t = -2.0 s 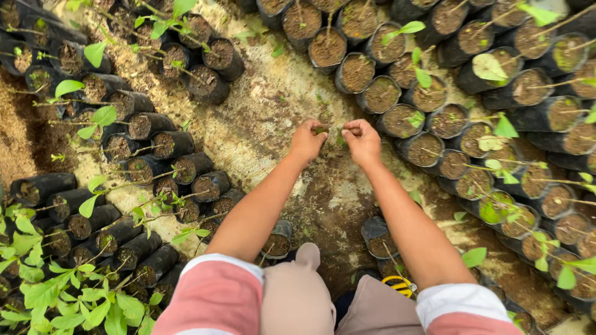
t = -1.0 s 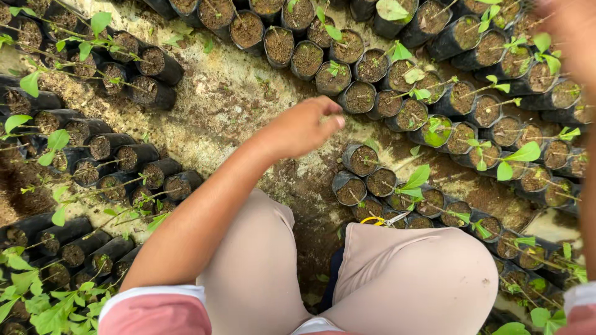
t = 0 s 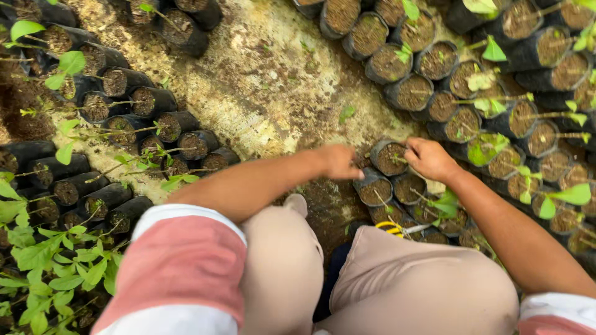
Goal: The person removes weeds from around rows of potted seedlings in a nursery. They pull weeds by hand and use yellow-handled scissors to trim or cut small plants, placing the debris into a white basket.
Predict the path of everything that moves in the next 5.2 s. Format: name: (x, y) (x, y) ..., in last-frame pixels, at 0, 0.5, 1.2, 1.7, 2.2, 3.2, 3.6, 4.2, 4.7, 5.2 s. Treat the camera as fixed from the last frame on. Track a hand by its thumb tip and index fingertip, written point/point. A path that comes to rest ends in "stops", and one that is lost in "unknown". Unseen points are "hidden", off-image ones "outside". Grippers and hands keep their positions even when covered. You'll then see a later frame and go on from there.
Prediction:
black seedling bag with thin stem: (390, 157) (320, 97) (226, 14) (219, 19) (222, 16) (228, 17) stops
black seedling bag with tiny sprout: (374, 190) (378, 189) (226, 73) (201, 51) (208, 51) (212, 52) (208, 51) (209, 56) stops
left hand: (360, 178)/(349, 161) (375, 187)/(380, 167) (226, 76)/(233, 80) (201, 62)/(201, 58) (203, 62)/(208, 60) (205, 62)/(211, 62) (202, 57)/(208, 62) (205, 76)/(214, 73) (362, 135)/(356, 130) (375, 197)/(366, 184)
right hand: (404, 152)/(402, 144) (351, 89)/(356, 90) outside/(263, 5) (250, 5)/(256, 14) outside (268, 8)/outside (285, 30)/(274, 22) outside (523, 71)/(524, 65) (404, 160)/(407, 146)

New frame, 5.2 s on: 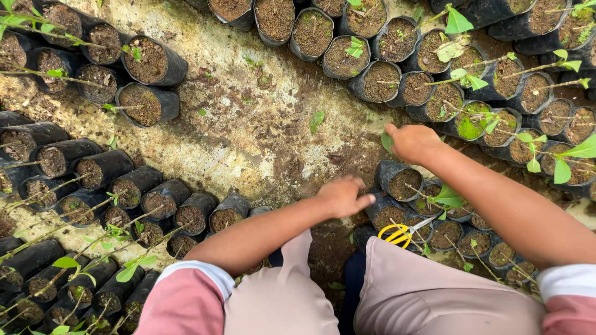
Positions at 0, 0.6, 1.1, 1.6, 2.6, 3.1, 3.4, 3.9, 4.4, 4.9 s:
black seedling bag with small-leafed cutting: (386, 216) (386, 216) (386, 216) (386, 216) (388, 218) (324, 166) (237, 123) (198, 113) (192, 114) (187, 120)
black seedling bag with large leaves: (400, 181) (400, 181) (400, 181) (400, 181) (401, 184) (401, 181) (350, 151) (211, 74) (203, 73) (199, 80)
left hand: (372, 198)/(360, 185) (310, 126)/(319, 117) (361, 110)/(375, 106) (372, 160)/(372, 165) (375, 216)/(369, 215) (307, 169)/(305, 174) (229, 138)/(231, 131) (196, 128)/(194, 120) (192, 124)/(207, 132) (208, 133)/(215, 134)
right hand: (392, 149)/(392, 133) (380, 140)/(383, 131) (377, 131)/(381, 121) outside (413, 182)/(417, 167) (412, 170)/(405, 162) (367, 139)/(371, 130) (227, 61)/(238, 57) (222, 60)/(228, 59) (255, 76)/(256, 79)

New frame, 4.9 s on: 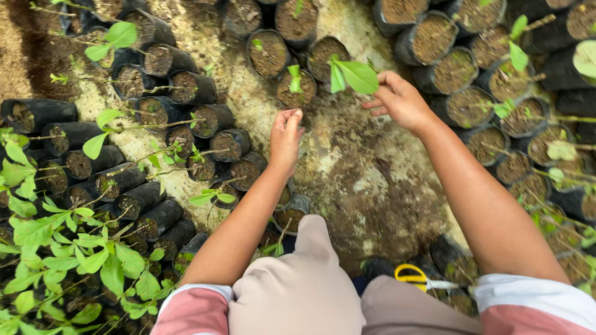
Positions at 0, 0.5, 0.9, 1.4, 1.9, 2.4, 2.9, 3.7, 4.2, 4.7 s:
yellow-handled scissors: (422, 281) (422, 281) (422, 281) (422, 281) (407, 282) (402, 304) (374, 334) (374, 289) (351, 281) (306, 205)
black seedling bag with small sprout: hidden hidden hidden (420, 286) (420, 286) (420, 286) (420, 286) (420, 286) (420, 282) (352, 172)
black seedling bag with short cutting: hidden hidden hidden (456, 271) (456, 271) (456, 271) (456, 271) (456, 271) (454, 264) (390, 145)
left hand: (299, 110)/(302, 113) (355, 187)/(356, 186) (394, 244)/(386, 238) (410, 275)/(399, 265) (373, 255)/(362, 246) (388, 276)/(378, 266) (392, 303)/(372, 317) (383, 281)/(375, 281) (362, 274)/(355, 273) (315, 195)/(312, 180)
right hand: (372, 83)/(368, 85) (438, 187)/(431, 184) (477, 284)/(467, 273) (412, 303)/(417, 287) (402, 287)/(412, 269) (401, 302)/(409, 293) outside/(402, 329) (442, 285)/(447, 279) (440, 278)/(444, 272) (374, 164)/(379, 161)

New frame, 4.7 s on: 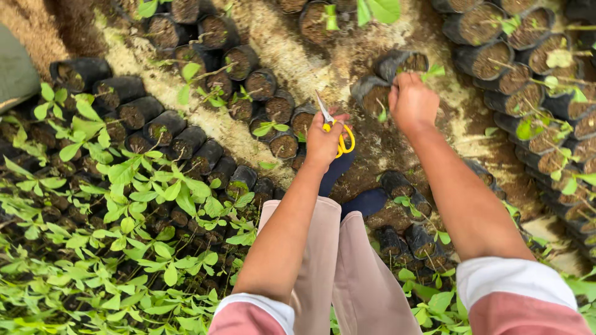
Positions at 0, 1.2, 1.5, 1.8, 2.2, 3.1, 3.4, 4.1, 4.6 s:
yellow-handled scissors: (334, 128) (333, 106) (341, 110) (386, 131) (399, 173) (391, 178) (373, 160) (327, 143) (321, 143)
black seedling bag with small sprout: (372, 96) (348, 42) stops
black seedling bag with short cutting: (405, 67) hidden hidden hidden (371, 19) stops
black seedling bag with budding stick: (447, 201) (447, 201) (447, 201) (447, 201) (447, 201) (442, 199) (434, 189) (365, 87) (359, 83)
black seedling bag with leaf-tipped stick: (471, 181) (471, 181) (471, 181) (471, 181) (471, 181) (467, 181) (462, 168) (398, 55) (391, 52)
crumpled black seedling bag with leafy sprig: (396, 183) (396, 183) (396, 183) (396, 183) (396, 183) (396, 189) (386, 166) (340, 114) (335, 113)
left hand: (342, 119)/(338, 107) (337, 88)/(333, 78) (345, 94)/(345, 85) (393, 125)/(394, 120) (406, 188)/(402, 175) (392, 186)/(390, 178) (381, 166)/(376, 162) (332, 131)/(329, 135) (327, 133)/(324, 136)
right hand: (391, 86)/(395, 83) (361, 50)/(373, 23) (372, 67)/(378, 50) (441, 139)/(447, 130) (453, 207)/(456, 199) (458, 196)/(458, 194) (454, 183)/(454, 180) (384, 70)/(385, 68) (374, 62)/(373, 56)

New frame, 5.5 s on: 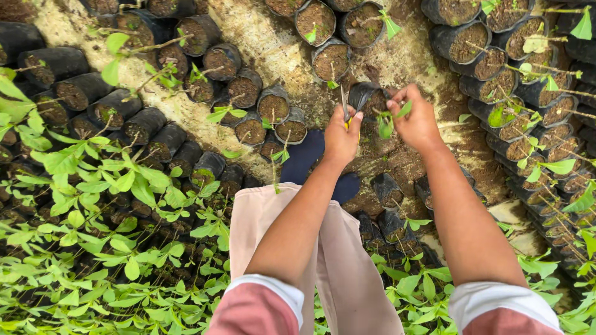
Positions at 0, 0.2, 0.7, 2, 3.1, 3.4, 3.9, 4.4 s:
yellow-handled scissors: (347, 115) (351, 93) (344, 128) (326, 113) outside outside outside outside
crumpled black seedling bag with leafy sprig: (370, 100) (378, 79) (367, 52) stops
left hand: (362, 108)/(352, 109) (369, 81)/(361, 82) (343, 97)/(349, 93) (311, 96)/(309, 79) outside outside outside outside
right hand: (388, 102)/(396, 100) (394, 76)/(401, 74) (387, 52)/(390, 37) outside outside outside outside outside

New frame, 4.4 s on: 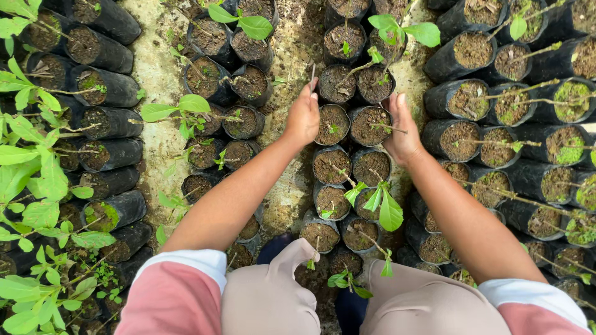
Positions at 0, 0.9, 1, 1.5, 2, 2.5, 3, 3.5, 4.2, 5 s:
yellow-handled scissors: (312, 82) (301, 175) (302, 178) (302, 204) (289, 207) (289, 232) (280, 198) (298, 162) (298, 313) outside
black seedling bag with small sprout: (332, 202) (332, 202) (332, 202) (330, 204) (317, 205) (323, 208) stops
black seedling bag with short cutting: (371, 204) (371, 204) (371, 204) (365, 205) (354, 204) (349, 199) stops
black seedling bag with leaf-tipped stick: (360, 234) (360, 234) (360, 234) (360, 234) (360, 234) (360, 236) (343, 229) stops
left hand: (317, 87)/(318, 69) (304, 161)/(310, 156) (304, 162)/(311, 158) (310, 187)/(316, 192) (298, 192)/(303, 195) (299, 216)/(301, 221) (289, 180)/(282, 193) (298, 163)/(306, 148) (295, 295)/(302, 279) outside
right hand: (405, 85)/(396, 87) (393, 149)/(395, 147) (397, 149)/(392, 150) (399, 179)/(379, 187) (394, 179)/(378, 190) (383, 217)/(370, 214) (406, 189)/(402, 181) (399, 160)/(393, 143) (420, 285)/(410, 272) outside

